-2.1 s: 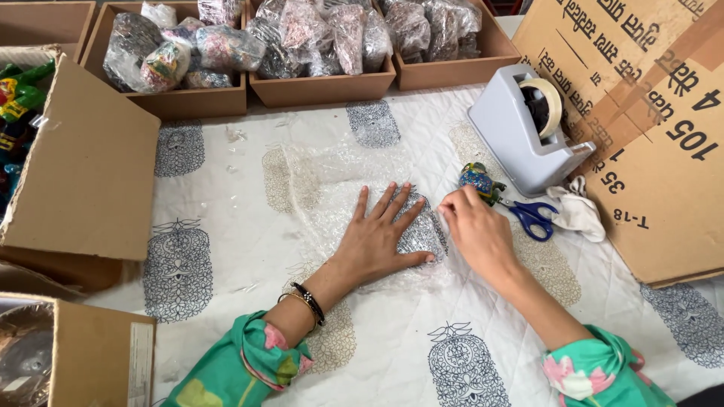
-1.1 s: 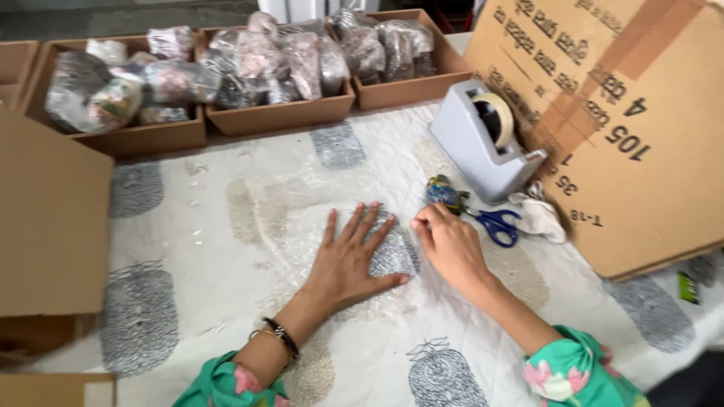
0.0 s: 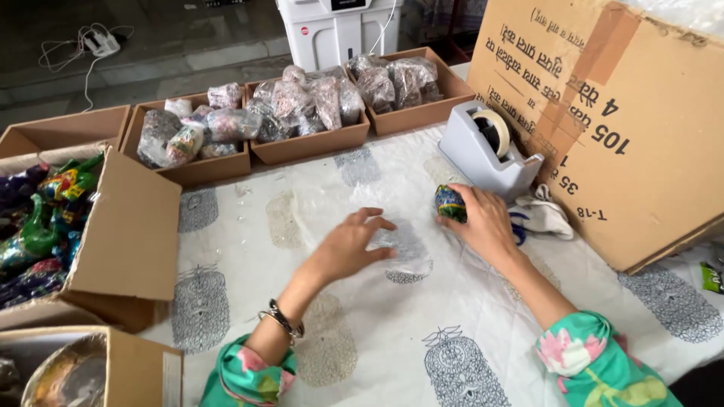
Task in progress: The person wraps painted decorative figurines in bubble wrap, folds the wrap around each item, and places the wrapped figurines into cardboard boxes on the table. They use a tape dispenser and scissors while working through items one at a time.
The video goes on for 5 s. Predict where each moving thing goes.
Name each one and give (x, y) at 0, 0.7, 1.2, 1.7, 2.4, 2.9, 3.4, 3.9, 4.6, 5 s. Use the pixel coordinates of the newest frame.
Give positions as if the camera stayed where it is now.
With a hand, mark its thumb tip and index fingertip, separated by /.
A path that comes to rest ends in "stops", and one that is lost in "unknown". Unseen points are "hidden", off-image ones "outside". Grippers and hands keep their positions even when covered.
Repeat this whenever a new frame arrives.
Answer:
painted blue-green figurine: (450, 203) (405, 235) (416, 221) (404, 235) (403, 239) (396, 236) (398, 234) (396, 233) (402, 233) (403, 235)
left hand: (394, 257)/(390, 225) (382, 248)/(379, 207) (361, 269)/(354, 206) (390, 256)/(363, 207) (402, 283)/(366, 214) (401, 286)/(367, 213) (411, 283)/(383, 212) (413, 290)/(406, 265) (418, 281)/(411, 265) (401, 257)/(396, 249)
right hand: (436, 221)/(452, 186) (400, 255)/(404, 215) (409, 243)/(415, 199) (393, 254)/(411, 211) (414, 262)/(395, 220) (390, 257)/(400, 215) (399, 243)/(403, 211) (416, 250)/(409, 211) (423, 253)/(419, 225) (414, 276)/(412, 237)

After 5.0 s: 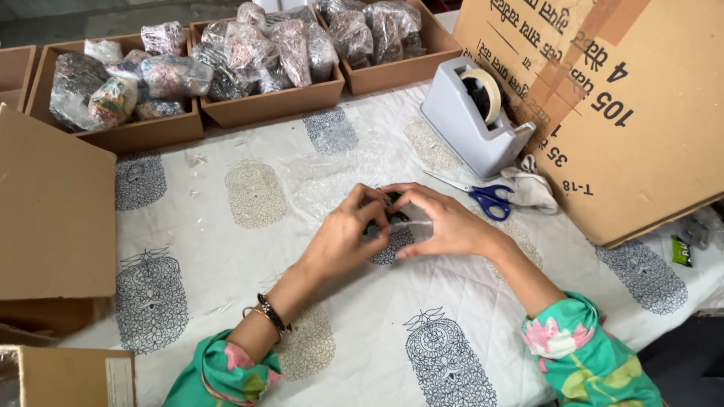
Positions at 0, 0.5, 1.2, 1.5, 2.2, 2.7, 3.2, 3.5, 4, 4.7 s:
painted blue-green figurine: (387, 210) (372, 209) (375, 192) (370, 196) (369, 193) (376, 210) stops
clear bubble wrap sheet: (351, 192) (350, 181) (350, 176) (349, 172) (363, 190) (363, 204) (356, 216) (353, 214) (368, 209) (370, 207)
left hand: (384, 235)/(379, 226) (376, 224)/(374, 214) (381, 230)/(383, 193) (368, 222)/(371, 188) (366, 206)/(359, 178) (363, 199)/(365, 188) (345, 209)/(346, 209) (329, 183)/(323, 165) (386, 254)/(362, 180) (386, 253)/(352, 176)
right hand: (399, 257)/(398, 213) (394, 214)/(396, 209) (398, 187)/(397, 180) (382, 212)/(385, 175) (385, 191)/(379, 177) (389, 189)/(393, 167) (391, 192)/(393, 185) (389, 194)/(392, 187) (397, 186)/(398, 177) (379, 244)/(381, 179)

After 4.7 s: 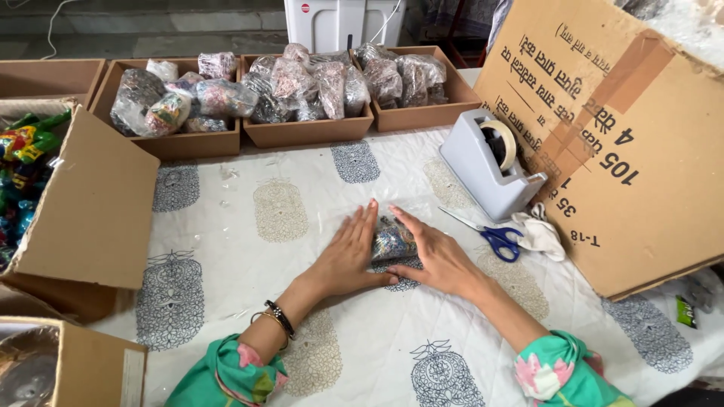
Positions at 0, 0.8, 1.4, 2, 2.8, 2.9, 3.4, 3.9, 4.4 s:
painted blue-green figurine: (390, 239) (385, 238) (387, 236) (392, 241) (389, 236) (385, 235) (412, 211) (393, 225) (403, 218)
clear bubble wrap sheet: (385, 234) (361, 242) (366, 240) (381, 241) (374, 238) (372, 237) (392, 209) (383, 228) (390, 219)
left hand: (396, 280)/(370, 204) (353, 195)/(347, 179) (383, 198)/(375, 200) (387, 216)/(388, 213) (354, 221)/(370, 196) (350, 228)/(359, 202) (309, 184)/(314, 181) (366, 236)/(372, 202) (342, 249)/(359, 209)
right hand: (390, 270)/(399, 209) (390, 268)/(381, 226) (391, 264)/(379, 227) (390, 263)/(399, 220) (393, 259)/(396, 218) (394, 257)/(395, 220) (413, 234)/(419, 202) (407, 244)/(403, 222) (412, 239)/(410, 215)

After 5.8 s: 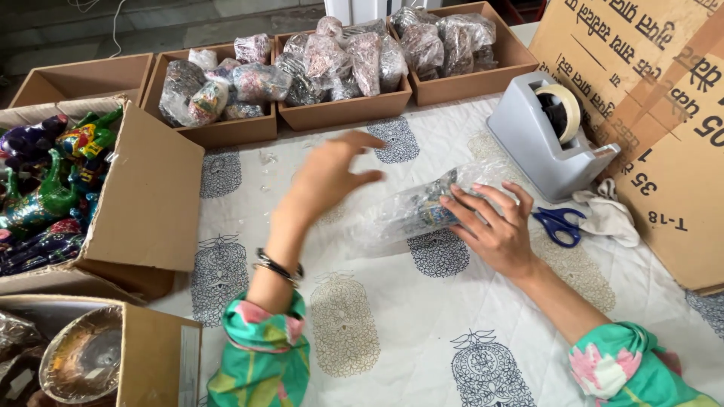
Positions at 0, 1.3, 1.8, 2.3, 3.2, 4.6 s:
clear bubble wrap sheet: (416, 211) (407, 227) (405, 229) (413, 218) (409, 225) (416, 219)
left hand: (383, 186)/(380, 148) (425, 230)/(426, 207) (426, 228)/(426, 213) (432, 217)/(428, 210) stops
right hand: (449, 226)/(445, 200) (440, 239)/(432, 214) (442, 236)/(435, 217) (563, 159)/(569, 142) (575, 139)/(590, 141) (590, 129)/(592, 125)

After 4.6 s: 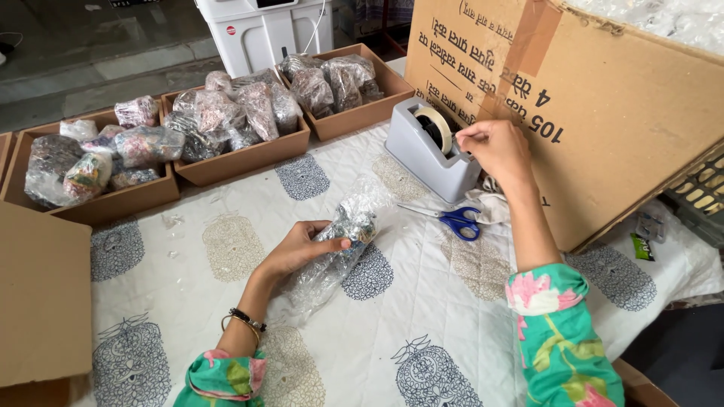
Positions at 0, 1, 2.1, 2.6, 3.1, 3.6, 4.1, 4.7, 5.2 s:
painted blue-green figurine: (354, 226) (348, 228) (356, 224) (347, 229) (348, 227) (342, 232) (338, 234) (338, 232) (345, 228)
clear bubble wrap sheet: (337, 249) (326, 257) (339, 248) (326, 257) (328, 253) (322, 259) (313, 260) (312, 253) (324, 250)
piece of clear tape: hidden hidden hidden (488, 161) (486, 154) (364, 232) (363, 234) (363, 235) hidden
right hand: (461, 140)/(462, 136) (479, 163)/(492, 163) (485, 163)/(500, 164) (483, 165)/(500, 163) (479, 161)/(492, 155) (363, 238)/(373, 230) (362, 236)/(378, 232) (366, 235)/(392, 238) (371, 232)/(396, 210)

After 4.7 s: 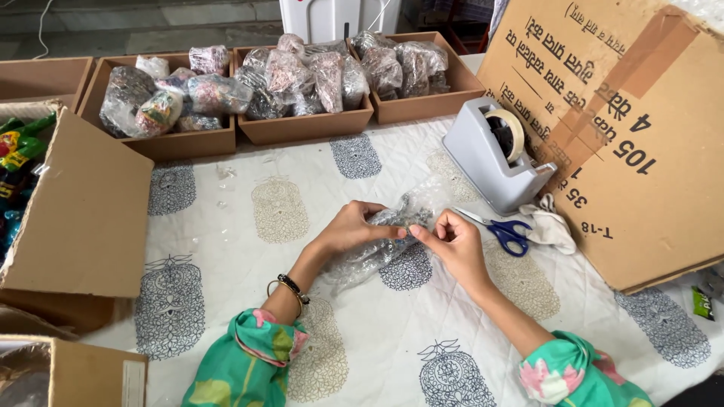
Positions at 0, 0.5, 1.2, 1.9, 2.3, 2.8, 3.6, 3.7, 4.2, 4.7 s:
painted blue-green figurine: (405, 223) (413, 219) (440, 210) (445, 212) (410, 207) (403, 194) (403, 194) (403, 194) (396, 184) (393, 192)
clear bubble wrap sheet: (385, 240) (399, 239) (436, 232) (449, 231) (418, 220) (411, 213) (411, 213) (411, 213) (403, 206) (398, 214)
blue-handled scissors: (499, 230) (499, 230) (499, 230) (499, 230) (499, 230) (499, 230) (511, 229) (513, 229) (500, 234) (481, 256)
left hand: (400, 236)/(392, 225) (402, 232)/(397, 222) (429, 226)/(417, 219) (433, 262)/(408, 222) (427, 273)/(408, 251) (445, 297)/(437, 246) (415, 252)/(417, 232) (384, 224)/(386, 211) (391, 239)/(350, 218) (390, 252)/(352, 223)
right hand: (416, 229)/(442, 238) (423, 227)/(450, 210) (440, 209)/(437, 202) (446, 201)/(446, 195) (407, 193)/(415, 174) (391, 176)/(420, 148) (517, 247)/(523, 221) (523, 242)/(532, 222) (526, 251)/(533, 242) (507, 269)/(505, 266)

